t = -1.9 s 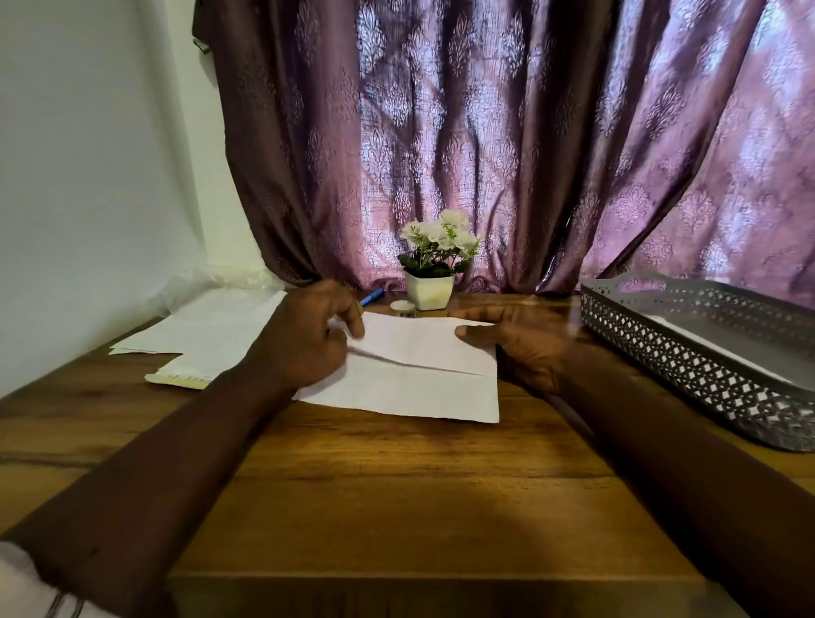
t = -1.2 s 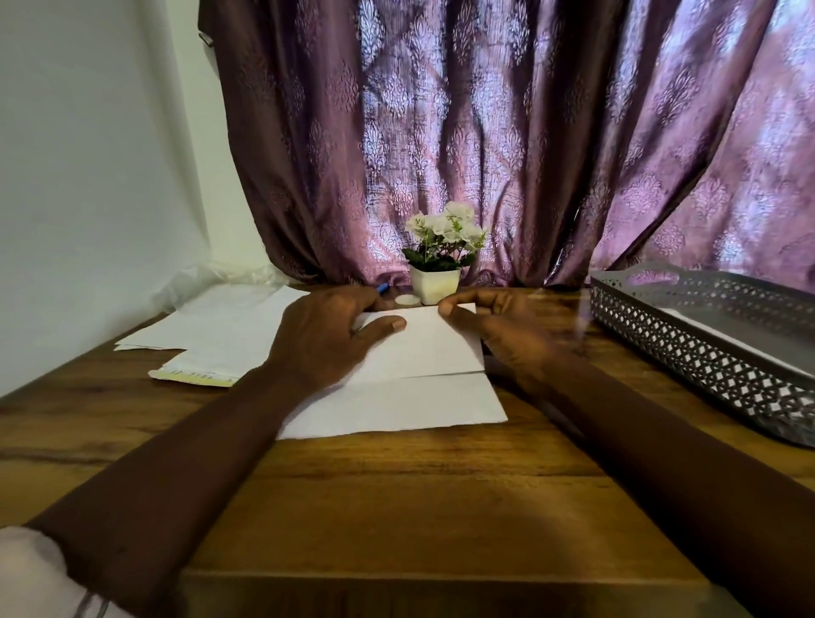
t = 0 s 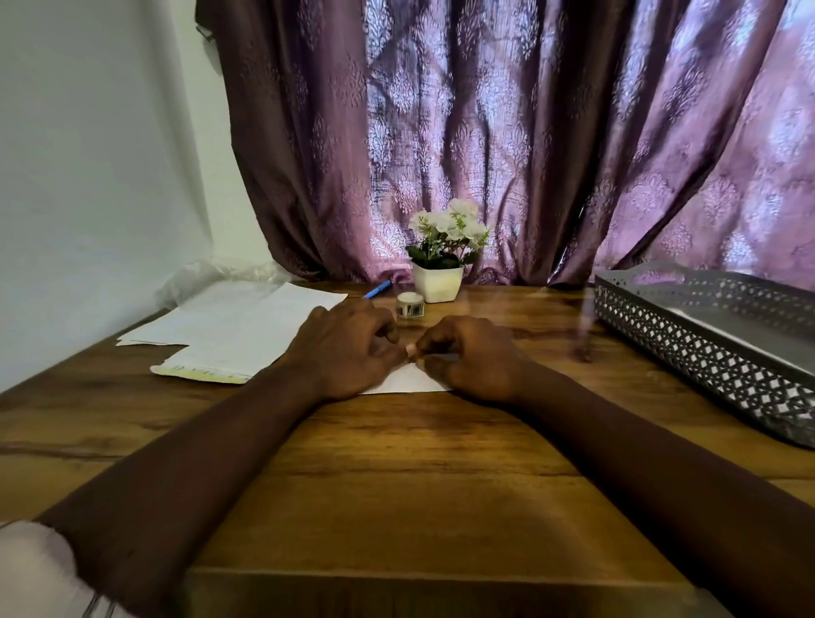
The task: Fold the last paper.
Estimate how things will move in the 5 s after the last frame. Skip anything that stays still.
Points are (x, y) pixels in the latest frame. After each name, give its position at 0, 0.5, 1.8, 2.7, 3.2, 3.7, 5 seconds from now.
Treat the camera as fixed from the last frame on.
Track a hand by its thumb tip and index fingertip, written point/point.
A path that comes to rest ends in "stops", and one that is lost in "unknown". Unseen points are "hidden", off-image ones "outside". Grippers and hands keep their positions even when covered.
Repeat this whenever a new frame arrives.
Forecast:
white sheet of paper: (405, 378) (360, 364) (385, 359) (363, 365) (360, 373) (344, 357) (321, 380)
white envelope with yellow flap strip: (255, 331) (307, 309) (515, 360) (539, 357) (514, 356) (484, 357) (431, 359)
left hand: (413, 344)/(394, 338) (300, 328)/(281, 316) (400, 349)/(389, 336) (388, 339)/(381, 325) (384, 356)/(392, 350) (363, 333)/(373, 354) (348, 364)/(352, 332)
right hand: (423, 356)/(412, 352) (403, 363)/(397, 350) (413, 368)/(426, 339) (442, 352)/(444, 335) (440, 347)/(433, 322) (422, 347)/(421, 326) (406, 365)/(406, 339)

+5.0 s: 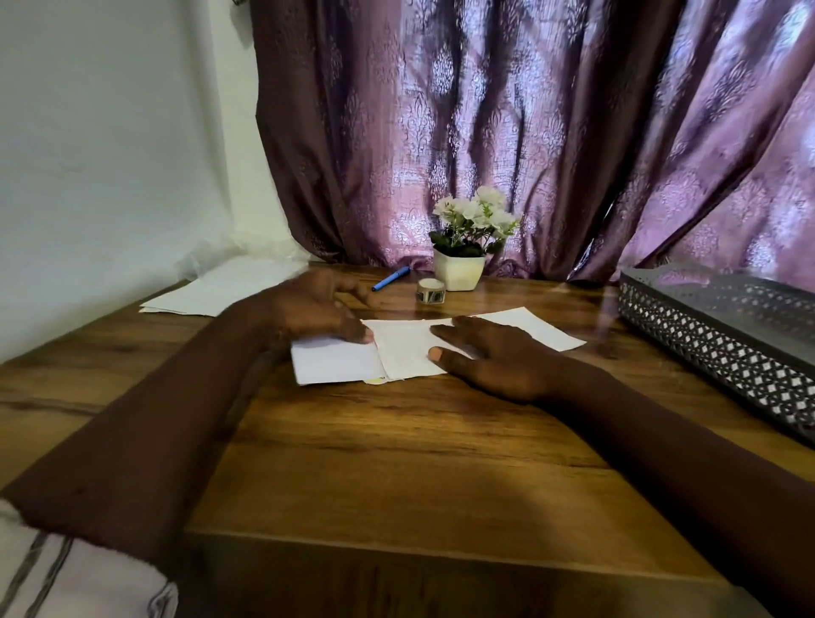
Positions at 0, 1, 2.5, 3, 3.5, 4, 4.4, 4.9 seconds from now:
white sheet of paper: (344, 359) (353, 332) hidden hidden hidden hidden hidden hidden
white envelope with yellow flap strip: (471, 342) (477, 338) (478, 334) (474, 338) (476, 337) (484, 338) (494, 337) (468, 307)
left hand: (372, 345)/(376, 314) (358, 313)/(353, 304) (400, 323)/(399, 293) (349, 307)/(359, 291) (354, 313)/(358, 285) (385, 349)/(391, 312) (408, 353)/(415, 338) (385, 298)/(400, 286)
right hand: (431, 350)/(429, 325) (427, 346)/(439, 321) (403, 352)/(410, 317) (405, 354)/(401, 325) (405, 352)/(402, 325) (405, 351)/(407, 324) (422, 343)/(422, 328) (451, 286)/(451, 272)

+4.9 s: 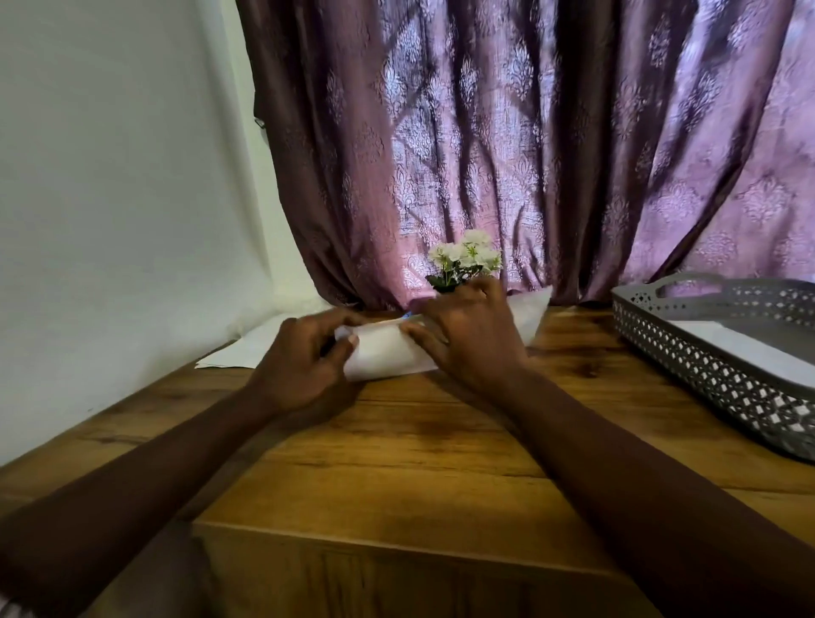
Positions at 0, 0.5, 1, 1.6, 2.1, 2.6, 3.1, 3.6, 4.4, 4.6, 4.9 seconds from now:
white envelope with yellow flap strip: (439, 340) (408, 379) (424, 390) (440, 392) stops
small roll of stamps: (427, 329) (427, 329) (428, 326) (460, 316) (451, 321) (438, 335) hidden hidden hidden hidden hidden
single postage stamp: hidden hidden hidden hidden (474, 312) (494, 333) (494, 354) stops
left hand: (356, 340)/(371, 329) (340, 357)/(348, 356) (441, 332)/(426, 315) (455, 323)/(454, 326) (447, 333)/(443, 332) (449, 341)/(446, 324) (468, 360)/(467, 356) stops
right hand: (410, 324)/(419, 312) (406, 378)/(405, 352) (403, 374)/(401, 356) (468, 317)/(472, 302) (487, 315)/(484, 317) (504, 327)/(496, 321) (506, 348)/(491, 343) (500, 351)/(490, 349) (503, 355)/(496, 354) (502, 356)/(497, 360) (494, 353)/(500, 352)

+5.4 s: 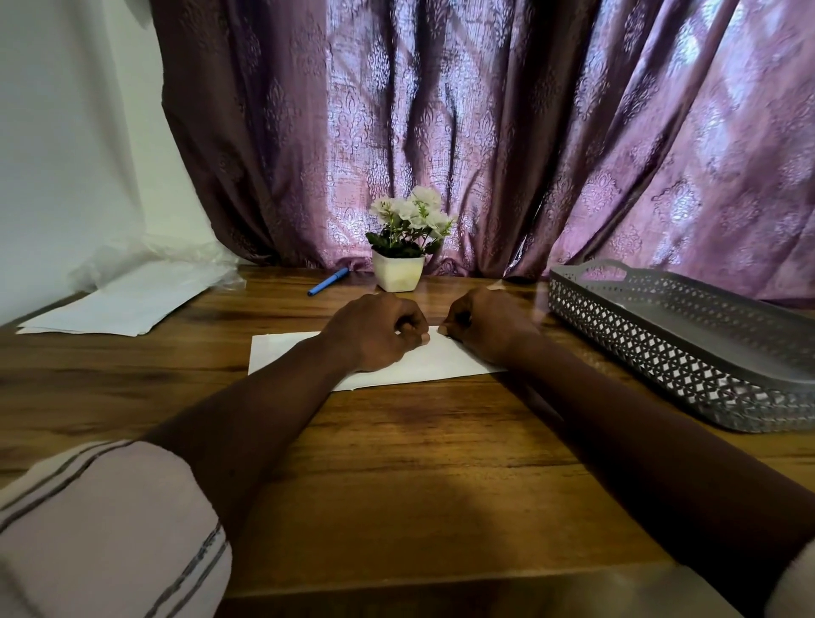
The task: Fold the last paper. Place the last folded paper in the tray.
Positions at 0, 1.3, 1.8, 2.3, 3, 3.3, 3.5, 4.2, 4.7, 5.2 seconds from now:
white envelope with yellow flap strip: (385, 370) (385, 370) (385, 370) (388, 357) (716, 239) (667, 332) stops
small roll of stamps: hidden hidden hidden hidden (377, 306) (377, 306) (377, 306) (373, 297) (377, 301) (457, 302)
single postage stamp: (444, 333) (451, 332) (450, 334) (473, 311) hidden hidden hidden hidden hidden hidden
blue pen: (329, 282) (329, 282) (329, 282) (329, 282) (329, 282) (329, 282) (329, 282) (329, 282) (340, 269) (389, 244)
left hand: (426, 334)/(423, 331) (427, 335)/(419, 334) (429, 334)/(419, 332) (440, 311)/(424, 301) (530, 381)/(552, 337) (522, 379)/(505, 364) (522, 377)/(505, 362) (347, 286)/(347, 260) (327, 284)/(305, 278) (359, 296)/(363, 315)
right hand: (442, 327)/(447, 329) (462, 347)/(459, 337) (473, 349)/(443, 312) (463, 317)/(479, 276) outside (729, 358)/(743, 334) (731, 341)/(742, 316) (365, 300)/(384, 265) (370, 309)/(372, 283) (429, 316)/(447, 302)

